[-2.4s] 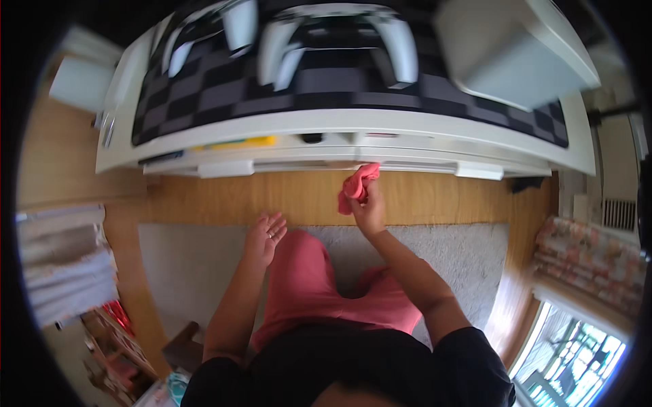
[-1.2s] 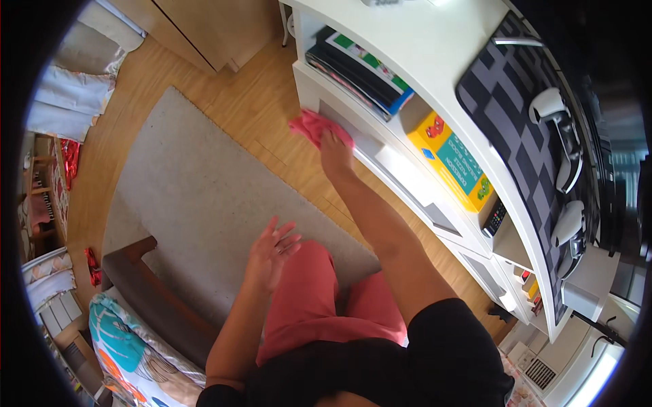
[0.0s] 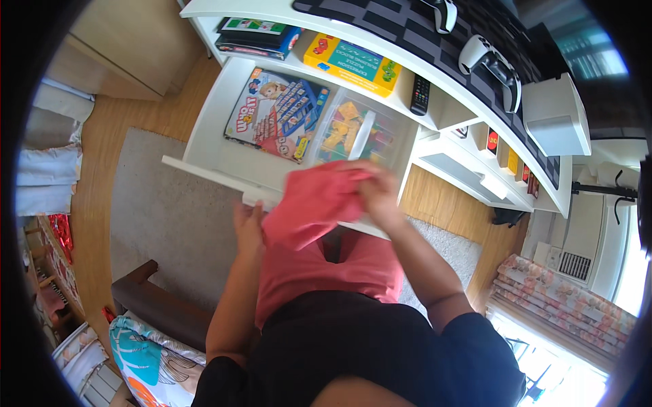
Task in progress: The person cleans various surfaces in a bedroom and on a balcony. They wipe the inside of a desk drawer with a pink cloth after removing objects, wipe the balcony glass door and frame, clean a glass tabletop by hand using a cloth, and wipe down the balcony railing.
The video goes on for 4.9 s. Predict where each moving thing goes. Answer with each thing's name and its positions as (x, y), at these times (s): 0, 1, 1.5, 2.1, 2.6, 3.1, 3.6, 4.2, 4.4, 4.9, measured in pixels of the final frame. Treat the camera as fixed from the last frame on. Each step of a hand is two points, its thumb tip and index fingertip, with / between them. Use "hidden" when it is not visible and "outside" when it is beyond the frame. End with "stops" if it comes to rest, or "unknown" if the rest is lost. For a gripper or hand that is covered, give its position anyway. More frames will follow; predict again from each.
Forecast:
pink cloth: (314, 205) (429, 176) (330, 162) (356, 161) (347, 189) (234, 169) (366, 215) (425, 202) (379, 181) (368, 182)
clear plastic box of building blocks: (359, 137) (318, 132) (209, 181) (197, 197) (165, 209) (136, 195) (261, 161) (367, 144) (365, 144) (365, 135)
left hand: (259, 204)/(254, 194) (272, 97)/(271, 109) (134, 194)/(144, 181) (121, 214)/(124, 202) (91, 235)/(94, 226) (77, 247)/(81, 236) (186, 129)/(196, 142) (332, 131)/(334, 136) (329, 144)/(325, 143) (238, 120)/(245, 133)
right hand: (363, 190)/(342, 174) (459, 199)/(458, 190) (315, 172)/(325, 152) (348, 160)/(363, 152) (335, 195)/(351, 179) (231, 176)/(231, 167) (358, 204)/(357, 211) (436, 200)/(418, 182) (389, 178)/(372, 165) (375, 178)/(364, 168)

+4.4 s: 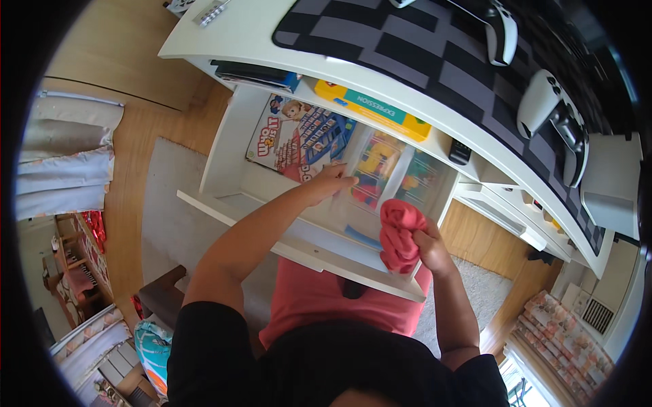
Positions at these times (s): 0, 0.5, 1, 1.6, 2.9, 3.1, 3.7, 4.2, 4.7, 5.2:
pink cloth: (401, 235) (393, 228) (394, 225) (393, 220) (282, 156) (316, 119) (316, 182) (299, 116) (302, 115) (283, 208)
"Who Is It" board game box: (300, 137) (307, 142) (309, 139) (283, 149) (185, 237) (179, 241) (179, 234) (180, 252) (186, 241) (182, 236)
left hand: (354, 179)/(352, 175) (263, 140)/(272, 150) (267, 129)/(274, 134) (221, 135)/(228, 132) (136, 258)/(145, 250) (131, 265)/(139, 255) (139, 258)/(147, 247) (138, 276)/(145, 267) (139, 267)/(146, 256) (137, 266)/(144, 254)
right hand: (412, 234)/(396, 215) (401, 224)/(390, 211) (402, 221)/(392, 207) (403, 214)/(394, 205) (274, 177)/(269, 162) (294, 117)/(301, 98) (304, 197)/(312, 179) (293, 106)/(296, 80) (293, 104)/(300, 87) (277, 211)/(281, 207)

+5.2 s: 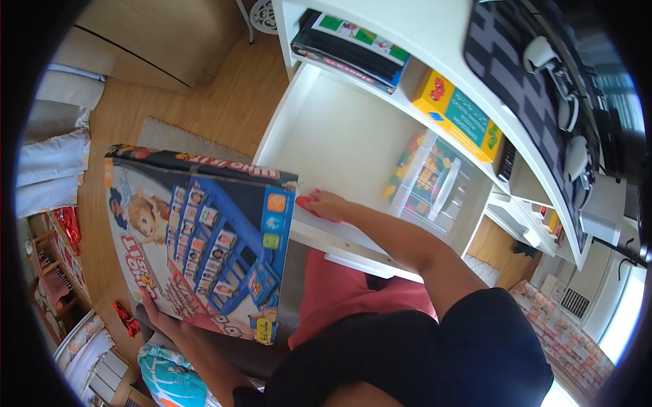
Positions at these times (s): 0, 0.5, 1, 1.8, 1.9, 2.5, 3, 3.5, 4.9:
pink cloth: (311, 205) (412, 239) (467, 237) (450, 232) (451, 232) (454, 251) (492, 260) (497, 272) (429, 208)
white drawer: (362, 188) (362, 188) (362, 188) (362, 188) (362, 188) (362, 188) (366, 210) (401, 153) (388, 128)
"Who Is It" board game box: (200, 244) (298, 188) (354, 167) (338, 136) (344, 135) (343, 131) (520, 224) (520, 224) hidden
left hand: (143, 289)/(148, 270) (244, 237)/(243, 220) (307, 200)/(306, 189) (355, 174)/(335, 160) (359, 164)/(335, 147) (381, 149)/(372, 117) (339, 260)/(328, 235) (399, 143)/(360, 136) (372, 179)/(352, 179)
right hand: (305, 209)/(306, 204) (404, 203)/(390, 222) (486, 215)/(463, 211) (466, 211)/(450, 211) (467, 211)/(452, 210) (472, 234)/(454, 233) (510, 252)/(500, 248) (510, 260)/(503, 250) (424, 177)/(416, 187)

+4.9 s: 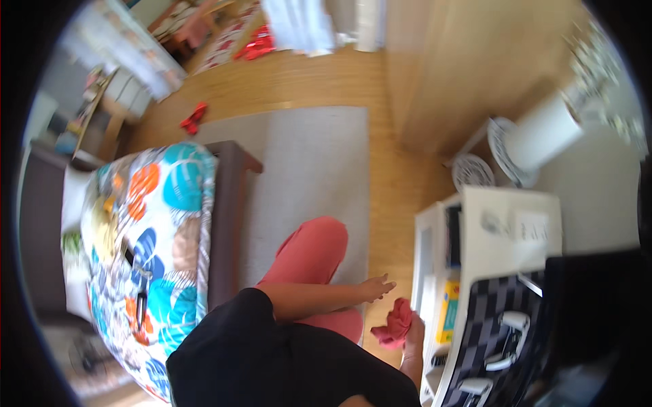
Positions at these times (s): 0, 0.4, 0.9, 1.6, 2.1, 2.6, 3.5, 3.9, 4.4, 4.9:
pink cloth: (394, 325) (394, 174) outside (107, 33) hidden hidden hidden hidden hidden hidden
left hand: (396, 283)/(387, 275) (389, 170)/(390, 176) outside (117, 8)/(115, 7) unknown
right hand: (411, 311)/(402, 311) (406, 163)/(410, 155) outside (128, 1)/(129, 26) unknown

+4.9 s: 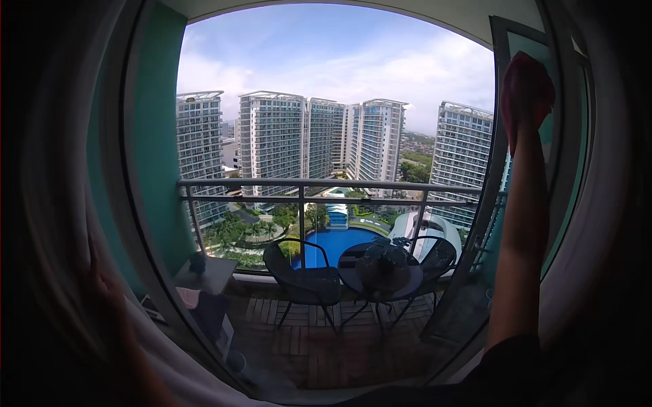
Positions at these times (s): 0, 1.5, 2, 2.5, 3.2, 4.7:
pink cloth: (527, 94) (182, 258) (533, 246) (188, 290) (429, 300) (301, 354)
sheer white curtain: (76, 244) (135, 312) (134, 336) (136, 330) (157, 359) (180, 376)
left hand: (85, 282)/(81, 248) (148, 275)/(132, 258) (142, 288)/(128, 276) (163, 294)/(150, 281) (152, 318)/(137, 306) (202, 366)/(188, 351)
right hand: (515, 66)/(528, 62) (165, 262)/(162, 241) (513, 236)/(516, 233) (187, 304)/(180, 288) (395, 296)/(404, 289) (296, 360)/(295, 354)

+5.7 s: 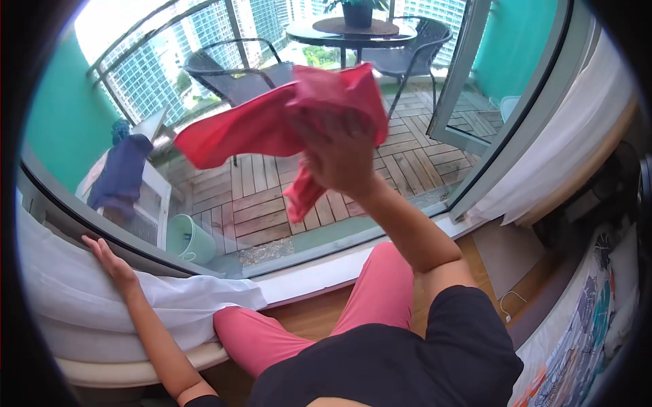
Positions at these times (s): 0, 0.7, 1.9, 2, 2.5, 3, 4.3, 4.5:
pink cloth: (301, 122) (167, 220) (270, 244) (388, 202) (358, 229) (264, 257) hidden hidden
sheer white curtain: (117, 305) (106, 269) (135, 306) (138, 309) (125, 300) (114, 298) hidden hidden
left hand: (97, 238)/(83, 234) (113, 212)/(104, 208) unknown
right hand: (318, 145)/(306, 114) (177, 237)/(158, 216) (268, 257)/(255, 240) (365, 209)/(364, 190) (369, 214)/(361, 214) (287, 245)/(274, 240) unknown

